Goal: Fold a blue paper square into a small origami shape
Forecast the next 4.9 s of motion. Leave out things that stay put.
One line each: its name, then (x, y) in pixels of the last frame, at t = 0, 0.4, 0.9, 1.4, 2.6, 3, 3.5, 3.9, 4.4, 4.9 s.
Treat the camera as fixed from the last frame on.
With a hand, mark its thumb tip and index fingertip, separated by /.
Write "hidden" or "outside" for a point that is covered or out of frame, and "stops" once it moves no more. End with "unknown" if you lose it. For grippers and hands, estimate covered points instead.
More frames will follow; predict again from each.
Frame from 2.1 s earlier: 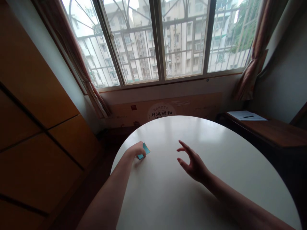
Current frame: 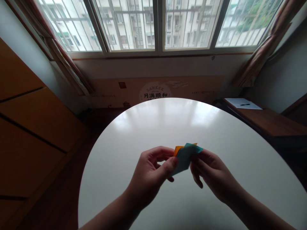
stack of blue and orange paper squares: (181, 160) (183, 163) (184, 172) (180, 153) (175, 147) (176, 149) (179, 156) (183, 170) (183, 172) (180, 168)
single blue paper square: (192, 151) (194, 155) (191, 169) (190, 148) (183, 150) (180, 151) (190, 160) (198, 165) (194, 167) (191, 163)
left hand: (180, 159)/(182, 157) (184, 165)/(184, 161) (189, 175)/(187, 162) (177, 152)/(176, 147) (170, 144)/(168, 143) (170, 151)/(171, 151) (178, 156)/(177, 161) (181, 170)/(188, 167) (183, 172)/(186, 166) (185, 172)/(180, 162)
right hand: (190, 157)/(182, 155) (189, 158)/(183, 160) (185, 161)/(177, 166) (190, 151)/(185, 156) (189, 155)/(185, 160) (187, 157)/(179, 160) (198, 160)/(197, 172) (198, 163)/(197, 173) (193, 164)/(192, 172) (193, 161)/(190, 170)

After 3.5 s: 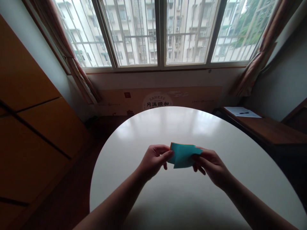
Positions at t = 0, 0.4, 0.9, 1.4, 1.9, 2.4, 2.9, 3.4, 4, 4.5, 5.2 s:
stack of blue and orange paper squares: (177, 153) (178, 160) (178, 162) (177, 161) (174, 157) (172, 156) (175, 153) (174, 153) (163, 144) (122, 143) (122, 139)
single blue paper square: (186, 156) (192, 160) (189, 161) (187, 159) (186, 158) (184, 157) (178, 158) (177, 160) (180, 155) (180, 151) (182, 147)
left hand: (175, 152)/(175, 158) (176, 159)/(182, 159) (177, 161)/(181, 159) (180, 163)/(177, 157) (178, 162)/(175, 156) (174, 157)/(174, 152) (170, 155)/(174, 155) (167, 156)/(169, 158) (158, 147)/(157, 152) (122, 141)/(119, 142) (121, 138)/(118, 137)
right hand: (192, 155)/(192, 167) (191, 157)/(191, 167) (187, 158)/(187, 166) (187, 157)/(186, 165) (188, 157)/(189, 169) (188, 156)/(189, 167) (182, 157)/(180, 163) (182, 160)/(179, 165) (185, 154)/(180, 156) (186, 153)/(185, 159) (187, 148)/(184, 152)

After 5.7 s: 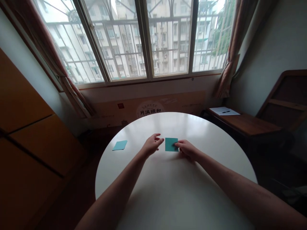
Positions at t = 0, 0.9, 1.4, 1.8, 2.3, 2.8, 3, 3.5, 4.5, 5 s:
single blue paper square: (171, 144) (170, 142) (176, 143) (175, 148) (172, 150) (178, 152) stops
left hand: (163, 139)/(161, 136) (170, 147)/(169, 148) (171, 147)/(170, 147) (171, 147)/(170, 146) (171, 145)/(170, 149) (171, 149)/(171, 148) (171, 151)/(171, 148) (171, 152)/(172, 150) (171, 151)/(171, 148) (174, 150)/(173, 152)
right hand: (173, 142)/(174, 148) (171, 147)/(168, 141) (174, 143)/(172, 144) (170, 150)/(170, 151) (171, 148)/(171, 148) (174, 146)/(174, 150) (173, 148)/(174, 151) (173, 149)/(174, 153) (173, 149)/(174, 152) (174, 149)/(174, 150)

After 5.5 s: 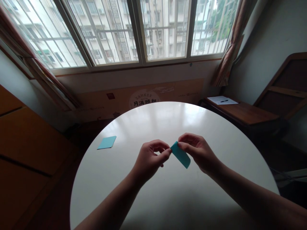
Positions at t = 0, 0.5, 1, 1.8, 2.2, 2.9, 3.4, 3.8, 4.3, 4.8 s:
single blue paper square: (180, 155) (180, 155) (177, 151) (175, 160) (172, 145) (167, 143) (171, 149) (173, 140) (174, 146) (176, 147)
left hand: (174, 151)/(172, 153) (174, 151)/(172, 153) (171, 146)/(169, 149) (172, 151)/(170, 155) (163, 138)/(165, 141) (168, 146)/(164, 135) (171, 156)/(175, 145) (161, 136)/(166, 137) (164, 145)/(164, 146) (167, 145)/(167, 142)
right hand: (176, 145)/(177, 147) (175, 143)/(175, 144) (172, 148)/(172, 150) (171, 161)/(168, 153) (172, 151)/(173, 154) (174, 145)/(176, 145) (175, 151)/(171, 140) (177, 140)/(178, 141) (184, 136)/(172, 135) (175, 148)/(172, 133)

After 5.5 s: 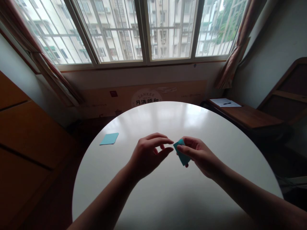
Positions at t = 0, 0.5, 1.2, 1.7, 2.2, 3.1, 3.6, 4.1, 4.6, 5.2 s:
single blue paper square: (182, 152) (184, 156) (185, 151) (181, 150) (180, 153) (179, 160) (169, 147) (170, 147) (180, 146) (185, 154)
left hand: (173, 150)/(174, 146) (174, 151)/(176, 150) (177, 149)/(176, 148) (175, 151)/(175, 152) (174, 148)/(173, 150) (175, 147)/(175, 149) (166, 137)/(165, 140) (164, 139)/(160, 143) (172, 140)/(174, 141) (177, 151)/(178, 148)
right hand: (177, 148)/(177, 151) (175, 150)/(176, 154) (178, 149)/(178, 152) (177, 150)/(178, 150) (184, 139)/(183, 138) (174, 151)/(175, 152) (174, 149)/(175, 150) (176, 149)/(174, 133) (181, 142)/(181, 146) (180, 146)/(179, 150)

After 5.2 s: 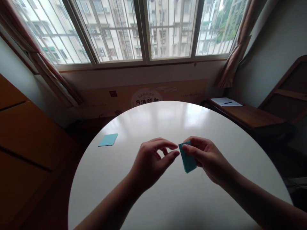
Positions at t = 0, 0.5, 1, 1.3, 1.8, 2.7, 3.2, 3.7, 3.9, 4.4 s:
left hand: (179, 153)/(180, 150) (179, 157)/(180, 155) (178, 156)/(181, 154) (179, 156)/(180, 153) (179, 157)/(181, 156) (180, 157)/(182, 155) (180, 157)/(183, 155) (179, 156)/(180, 152) (181, 154)/(180, 154) (181, 155)/(180, 157)
right hand: (182, 148)/(181, 153) (181, 153)/(181, 159) (181, 152)/(182, 159) (181, 153)/(185, 158) (180, 154)/(184, 158) (181, 153)/(180, 158) (181, 154)/(181, 158) (181, 154)/(182, 158) (180, 153)/(183, 158) (183, 151)/(183, 152)

